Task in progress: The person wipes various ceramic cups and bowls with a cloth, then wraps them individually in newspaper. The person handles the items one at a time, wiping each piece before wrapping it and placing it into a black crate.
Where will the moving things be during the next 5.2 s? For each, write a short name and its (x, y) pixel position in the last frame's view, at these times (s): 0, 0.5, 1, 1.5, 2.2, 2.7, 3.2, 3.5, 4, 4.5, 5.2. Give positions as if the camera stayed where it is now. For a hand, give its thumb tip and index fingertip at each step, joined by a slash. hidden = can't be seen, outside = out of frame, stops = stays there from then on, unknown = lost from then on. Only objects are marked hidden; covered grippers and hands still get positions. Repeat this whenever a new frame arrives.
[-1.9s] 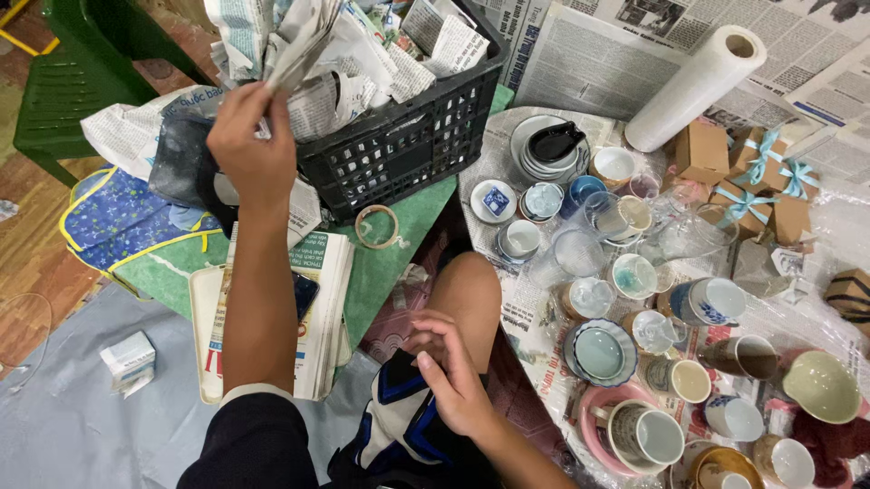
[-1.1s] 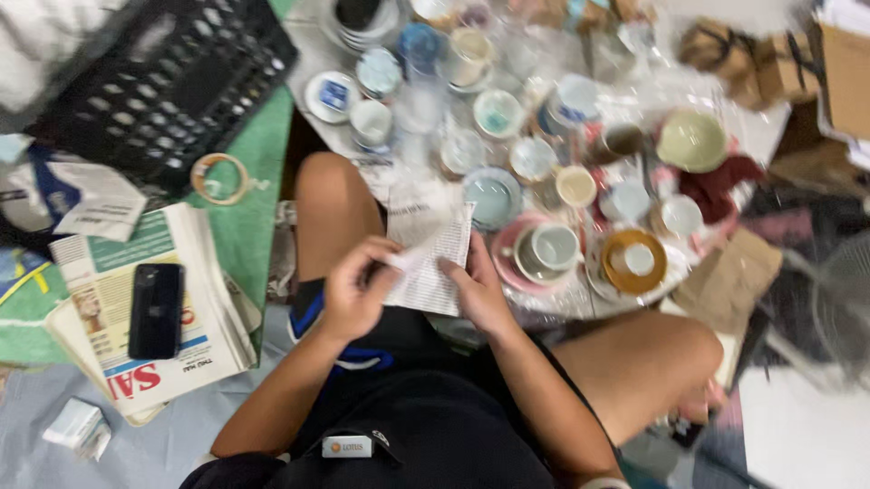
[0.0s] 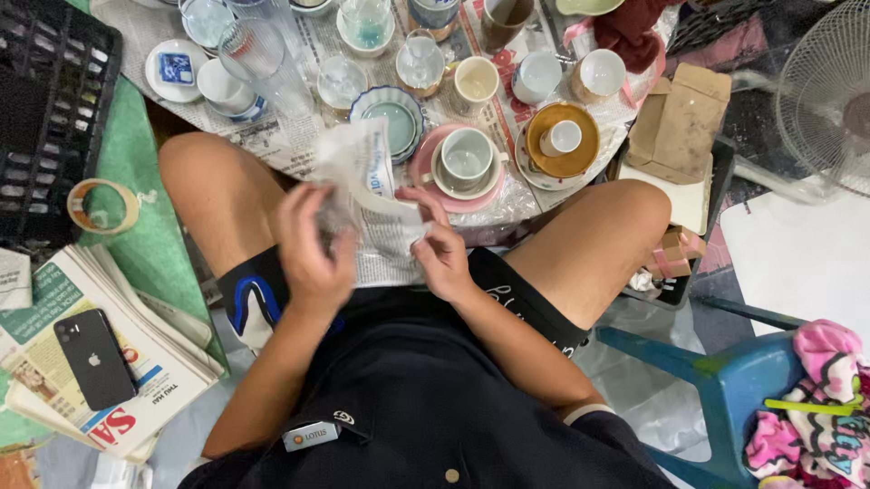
newspaper sheet: (370, 204) (376, 239) (346, 272) (210, 260) (239, 260) (274, 229) (255, 221) (264, 205) stops
stack of two patterned mugs: (465, 162) (465, 162) (465, 162) (465, 162) (465, 162) (465, 162) (465, 162) (472, 154) (476, 154) (512, 72) (504, 46)
left hand: (350, 225)/(313, 184) (339, 260)/(352, 224) (285, 256)/(286, 256) (94, 274)/(117, 279) (177, 311)/(172, 298) (132, 316)/(136, 288) (337, 242)/(313, 195) (331, 237)/(312, 199) (332, 235)/(318, 204) (330, 236)/(319, 209) (329, 235)/(322, 211)
right hand: (416, 245)/(413, 250) (361, 315)/(352, 274) (347, 327)/(332, 286) (356, 284)/(344, 257) (339, 218)/(349, 196) (393, 218)/(402, 201) (449, 215)/(484, 148) (453, 195)/(497, 118) (459, 182)/(497, 122) (491, 110)/(541, 41) (485, 83)/(532, 17)

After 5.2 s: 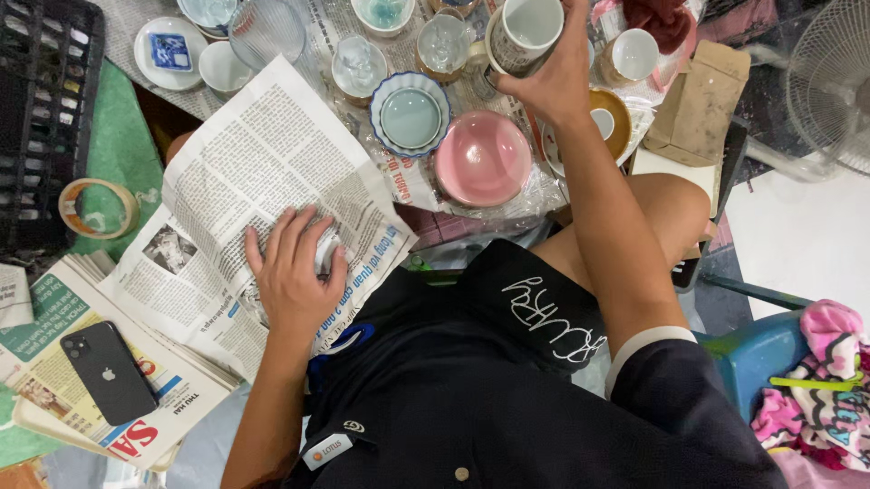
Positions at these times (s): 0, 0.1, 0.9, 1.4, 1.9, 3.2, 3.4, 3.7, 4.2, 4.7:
newspaper sheet: (265, 217) (265, 219) (265, 225) (259, 233) (258, 232) (267, 255) (277, 251) (282, 256) (305, 245) (295, 243)
pink ceramic dish: (483, 159) (483, 159) (483, 159) (482, 164) (480, 164) (314, 233) (267, 258) (265, 264) (272, 264) (268, 258)
left hand: (338, 249)/(329, 223) (338, 248)/(329, 224) (337, 249)/(329, 227) (341, 254)/(331, 232) (343, 257)/(329, 233) (371, 288)/(367, 261) (376, 325)/(369, 297) (172, 323)/(188, 306) (210, 272)/(189, 266) (174, 233)/(172, 229)
right hand: (500, 75)/outside (498, 74)/outside (557, 111)/(592, 96) (499, 186)/(540, 167) (510, 176)/(527, 167) (399, 213)/(398, 191) (328, 225)/(324, 204) (317, 230)/(314, 210) (318, 232)/(316, 208) (307, 241)/(308, 205)

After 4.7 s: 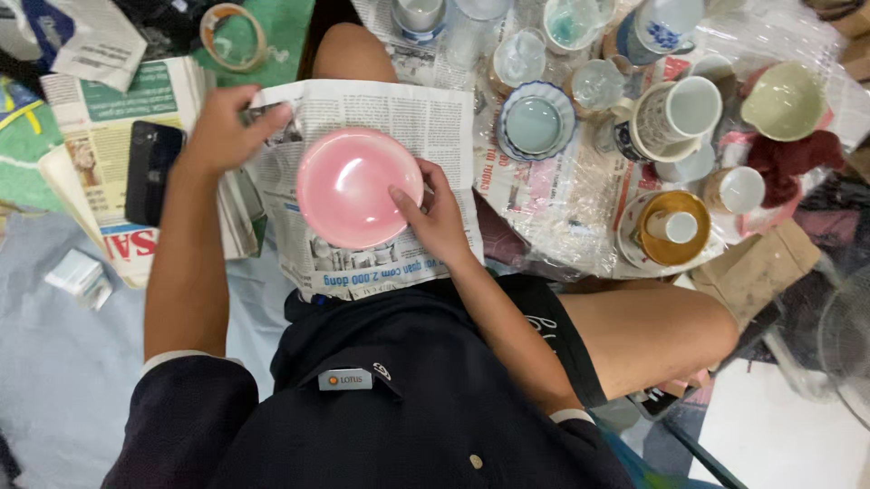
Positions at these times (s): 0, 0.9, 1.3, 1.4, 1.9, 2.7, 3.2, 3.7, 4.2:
newspaper sheet: (370, 187) (385, 177) (391, 183) (399, 185) (331, 195) (334, 232) (347, 223) (358, 221) (349, 218)
pink ceramic dish: (359, 187) (351, 164) (345, 177) (345, 177) hidden hidden hidden hidden hidden
left hand: (281, 117)/(276, 113) (362, 235)/(366, 192) (351, 242)/(361, 206) (351, 242)/(361, 207) (321, 249)/(335, 230) (340, 165)/(354, 159) (365, 219)/(346, 162) (367, 221)/(349, 163) (358, 226)/(349, 165)
right hand: (394, 194)/(408, 164) (441, 160)/(449, 136) (442, 159)/(458, 138) (446, 160)/(448, 151) (335, 270)/(320, 209) (340, 292)/(328, 217) (409, 251)/(406, 204) (411, 276)/(419, 234) (397, 247)/(394, 227)

